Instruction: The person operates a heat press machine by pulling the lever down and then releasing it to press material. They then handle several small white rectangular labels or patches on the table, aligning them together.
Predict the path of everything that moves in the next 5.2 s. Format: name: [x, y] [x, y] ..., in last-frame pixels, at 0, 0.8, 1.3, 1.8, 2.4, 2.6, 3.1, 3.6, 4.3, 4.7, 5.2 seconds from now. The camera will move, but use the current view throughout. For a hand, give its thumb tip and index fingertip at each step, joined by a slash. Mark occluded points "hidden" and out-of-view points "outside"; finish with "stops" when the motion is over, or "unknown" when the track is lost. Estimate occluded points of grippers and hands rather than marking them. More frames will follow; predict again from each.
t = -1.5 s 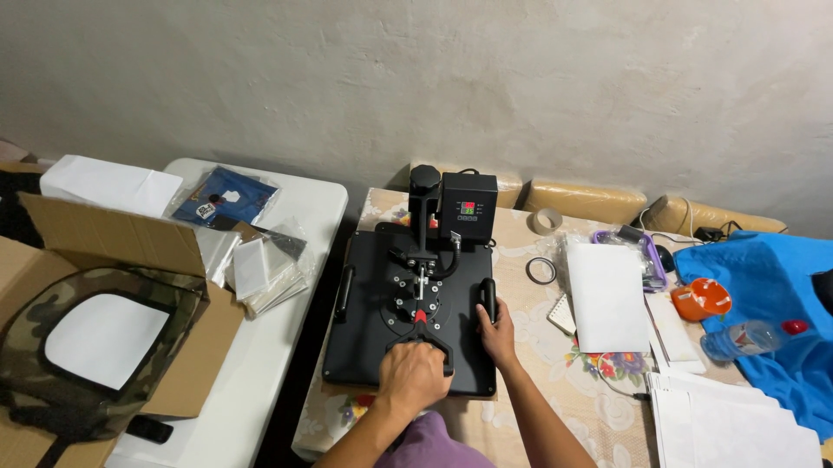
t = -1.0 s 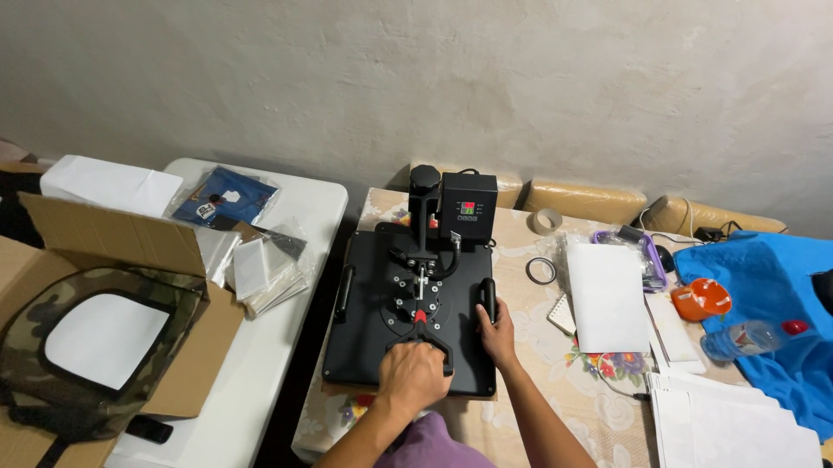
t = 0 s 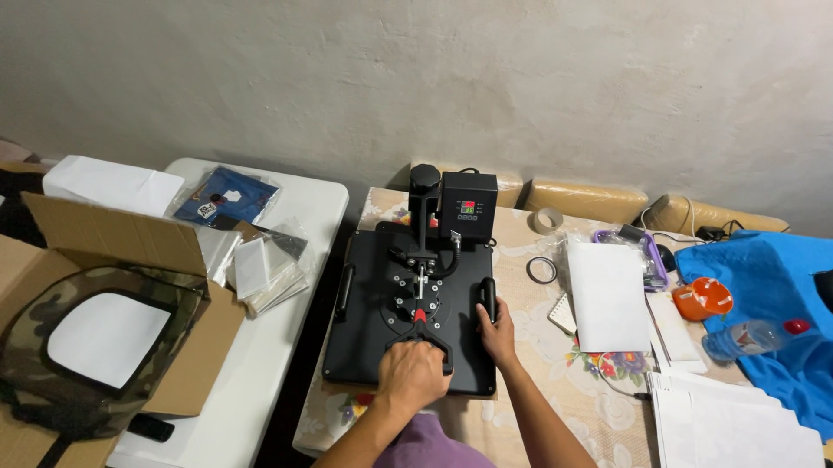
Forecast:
left hand: [449, 366]/[431, 369] [449, 367]/[430, 369] [449, 366]/[431, 370] [450, 366]/[431, 369] [449, 366]/[431, 370] [450, 366]/[432, 370] [443, 375]/[432, 368] [435, 352]/[444, 345] [459, 236]/[453, 218] [456, 183]/[447, 169] [481, 293]/[466, 272]
right hand: [479, 305]/[486, 296] [479, 305]/[486, 296] [479, 305]/[486, 296] [478, 305]/[487, 296] [479, 305]/[486, 296] [479, 305]/[487, 296] [479, 305]/[487, 296] [479, 305]/[487, 296] [481, 304]/[491, 295] [479, 306]/[493, 293] [466, 321]/[490, 303]

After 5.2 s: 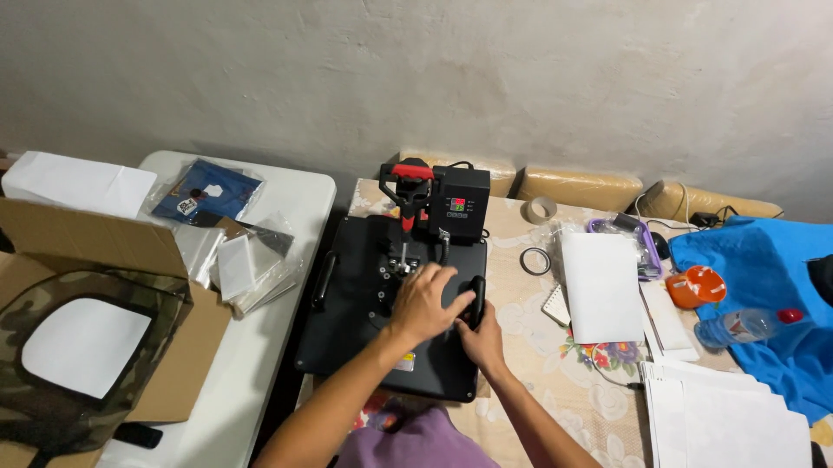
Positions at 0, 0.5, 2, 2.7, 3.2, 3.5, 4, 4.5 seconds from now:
black heat press machine: [401, 292] [347, 259] [335, 218] stops
glossy brown protective sheet: hidden [436, 330] [446, 335] [514, 388] [549, 394] [540, 394] [553, 388] [537, 386]
left hand: [471, 295]/[456, 273] [375, 324]/[372, 312] [394, 357]/[372, 340] [476, 443]/[470, 409] [502, 420]/[480, 392] [493, 417]/[475, 398] [549, 411]/[540, 399] outside/[539, 448]
right hand: [457, 320]/[481, 300] [378, 405]/[369, 360] [542, 339]/[541, 338] [475, 443]/[482, 436] [555, 413]/[584, 396] [568, 412]/[603, 401] [553, 407]/[574, 402] [585, 403]/[575, 401]

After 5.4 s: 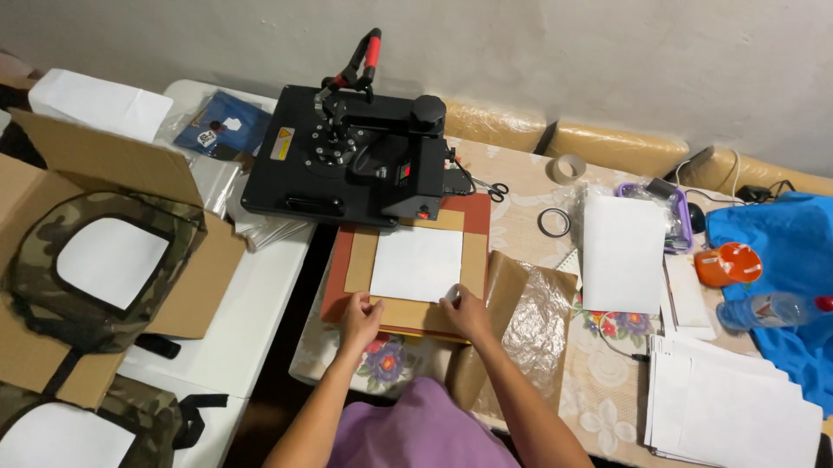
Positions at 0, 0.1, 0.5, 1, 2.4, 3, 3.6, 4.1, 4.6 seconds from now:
tan cardboard strip: [361, 261] [361, 261] [361, 261] [365, 260] [370, 325] [366, 361] [380, 356] [359, 354] [247, 304]
tan cardboard strip: [474, 265] [474, 265] [474, 265] [468, 298] [378, 329] [369, 362] [382, 356] [362, 352] [250, 303]
tan cardboard strip: [414, 315] [414, 315] [414, 315] [414, 315] [387, 329] [372, 362] [385, 356] [366, 351] [253, 304]
tan cardboard strip: [440, 221] [440, 221] [440, 221] [440, 221] [440, 221] [438, 215] [493, 230] [367, 353] [255, 304]
left hand: [385, 302]/[370, 296] [384, 298]/[368, 294] [358, 280]/[343, 269] [371, 281]/[353, 274] [392, 339]/[386, 321] [371, 360]/[366, 353] [386, 352]/[381, 347] [383, 342]/[361, 342] [259, 322]/[234, 298]
right hand: [441, 300]/[453, 290] [442, 298]/[456, 290] [464, 287]/[488, 278] [448, 327]/[477, 312] [411, 360]/[389, 330] [453, 222]/[450, 198] [516, 247]/[521, 247] [403, 393]/[388, 395] [407, 328]/[408, 323]

